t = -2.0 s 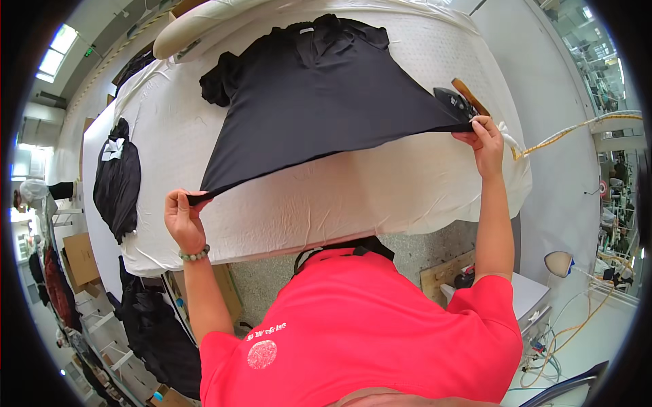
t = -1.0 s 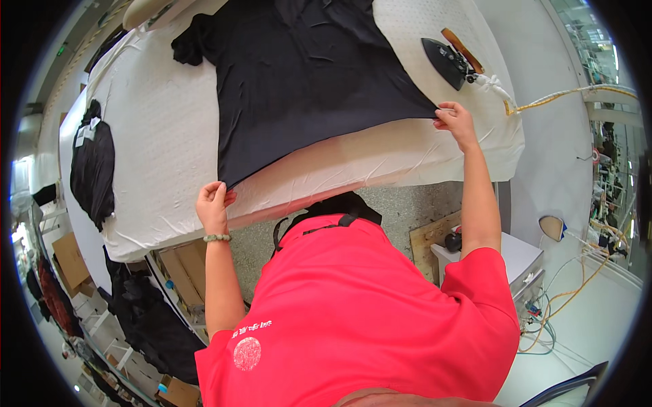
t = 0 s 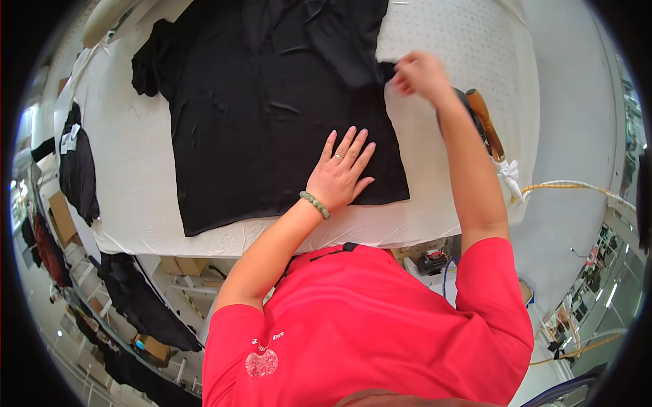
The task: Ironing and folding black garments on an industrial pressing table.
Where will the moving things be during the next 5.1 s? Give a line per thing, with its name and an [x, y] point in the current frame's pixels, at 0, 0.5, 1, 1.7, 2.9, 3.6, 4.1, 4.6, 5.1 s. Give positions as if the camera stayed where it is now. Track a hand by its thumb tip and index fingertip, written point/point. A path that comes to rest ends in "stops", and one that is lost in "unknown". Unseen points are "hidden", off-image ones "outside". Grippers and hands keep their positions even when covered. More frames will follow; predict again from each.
black short-sleeved V-neck blouse: [277, 100] [275, 100] [275, 100] [267, 88] [260, 77] [249, 78] [269, 117] [264, 148] [256, 203]
left hand: [370, 178]/[372, 144] [358, 181]/[357, 146] [223, 121]/[215, 98] outside outside [221, 10]/outside [184, 213]/[174, 207] [179, 241]/[179, 238] [165, 278]/[164, 271]
right hand: [399, 64]/[398, 68] [410, 61]/[423, 36] [323, 135]/[323, 99] outside outside outside [391, 190]/[403, 186] [410, 219]/[411, 216] [436, 262]/[438, 254]

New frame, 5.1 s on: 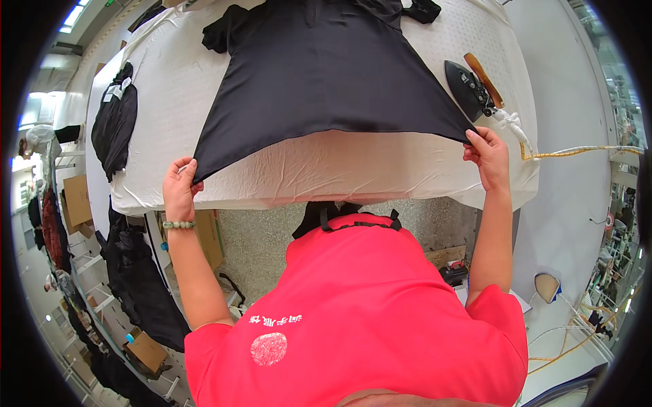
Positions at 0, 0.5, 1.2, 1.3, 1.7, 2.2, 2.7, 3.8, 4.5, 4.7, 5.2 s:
black short-sleeved V-neck blouse: [321, 63] [322, 84] [334, 74] [327, 69] [327, 62] [328, 69] [327, 68] [329, 65] [321, 58] stops
left hand: [192, 160]/[191, 159] [236, 173]/[231, 168] [297, 72]/[297, 67] [303, 36]/[304, 33] [324, 15]/[321, 20] [324, 25]/[319, 27] [322, 26]/[316, 26] [331, 118]/[334, 115] [319, 23]/[320, 21] [317, 26]/[312, 24] [317, 28]/[311, 20]
right hand: [470, 131]/[470, 130] [433, 148]/[435, 148] [353, 156]/[348, 157] [345, 151]/[339, 155] [337, 130]/[333, 138] [342, 131]/[336, 138] [340, 129]/[335, 138] [350, 129]/[340, 129] [335, 127]/[332, 135] [333, 127]/[331, 136] [335, 130]/[331, 142]

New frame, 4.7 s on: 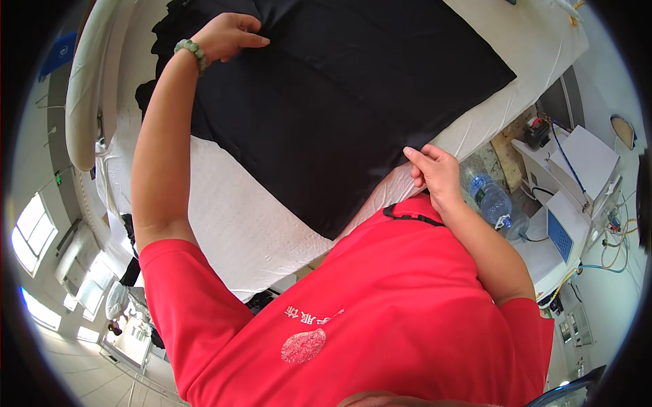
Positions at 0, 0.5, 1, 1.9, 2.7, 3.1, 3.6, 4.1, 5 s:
black short-sleeved V-neck blouse: [321, 77] [325, 82] [287, 77] [278, 57] [275, 53] [277, 51] [272, 53] [271, 51] [292, 59]
left hand: [268, 40]/[256, 40] [268, 39]/[250, 37] [230, 84]/[207, 71] [194, 30]/[187, 27] [203, 17]/[195, 2] [210, 15]/outside [202, 34]/[204, 15] [198, 26]/[203, 20] outside
right hand: [408, 148]/[413, 159] [410, 148]/[416, 165] [345, 77]/[325, 46] outside outside unknown

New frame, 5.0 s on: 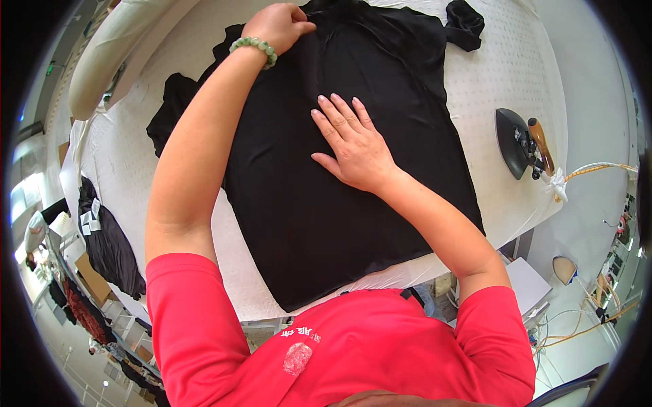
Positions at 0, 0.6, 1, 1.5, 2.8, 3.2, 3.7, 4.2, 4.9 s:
black short-sleeved V-neck blouse: [334, 148] [332, 145] [333, 145] [336, 154] [388, 238] [383, 227] [397, 234] [394, 224] [388, 221]
left hand: [309, 26]/[298, 21] [318, 30]/[306, 25] [292, 29]/[283, 21] [283, 46]/[283, 36] [399, 295]/[401, 278] [330, 306]/[312, 309] [388, 291]/[390, 286] [393, 273]/[395, 273] [392, 285]/[394, 283]

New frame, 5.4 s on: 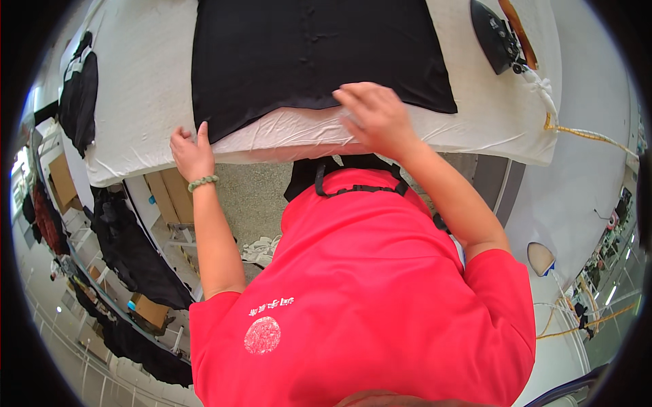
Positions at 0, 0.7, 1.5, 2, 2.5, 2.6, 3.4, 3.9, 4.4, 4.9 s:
black short-sleeved V-neck blouse: [311, 36] [300, 43] [310, 27] [327, 17] [321, 19] [316, 20] [308, 32] stops
left hand: [194, 124]/[181, 127] [231, 114]/[234, 105] [320, 81]/[321, 53] [327, 80]/[331, 50] [327, 84]/[332, 54] [327, 86]/[332, 56] outside outside outside outside
right hand: [345, 120]/[341, 92] [333, 110]/[334, 74] [452, 81]/[463, 81] [458, 93]/[456, 107] [455, 101]/[456, 106] [453, 100]/[456, 105] [283, 95]/[284, 52] [278, 89]/[284, 47] [278, 89]/[285, 49] [290, 28]/outside

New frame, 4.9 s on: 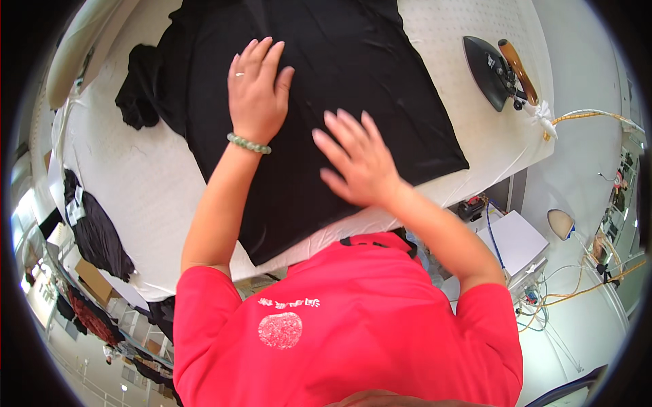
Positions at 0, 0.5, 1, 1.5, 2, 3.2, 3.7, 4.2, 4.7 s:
steam iron with wooden handle: [497, 73] [497, 73] [491, 73] [480, 113] [355, 192] [297, 52] [303, 66] [317, 87] [294, 25]
left hand: [290, 68]/[283, 43] [341, 161]/[328, 137] [385, 236]/[369, 220] [324, 238]/[312, 224] [280, 55]/[276, 29] outside outside outside outside
right hand: [329, 173]/[320, 134] [364, 149]/[362, 123] [511, 94]/[528, 79] [496, 142]/[501, 139] [352, 216]/[375, 186] [257, 31]/[281, 27] [258, 52]/[282, 44] [280, 74]/[313, 60] [252, 1]/[270, 10]

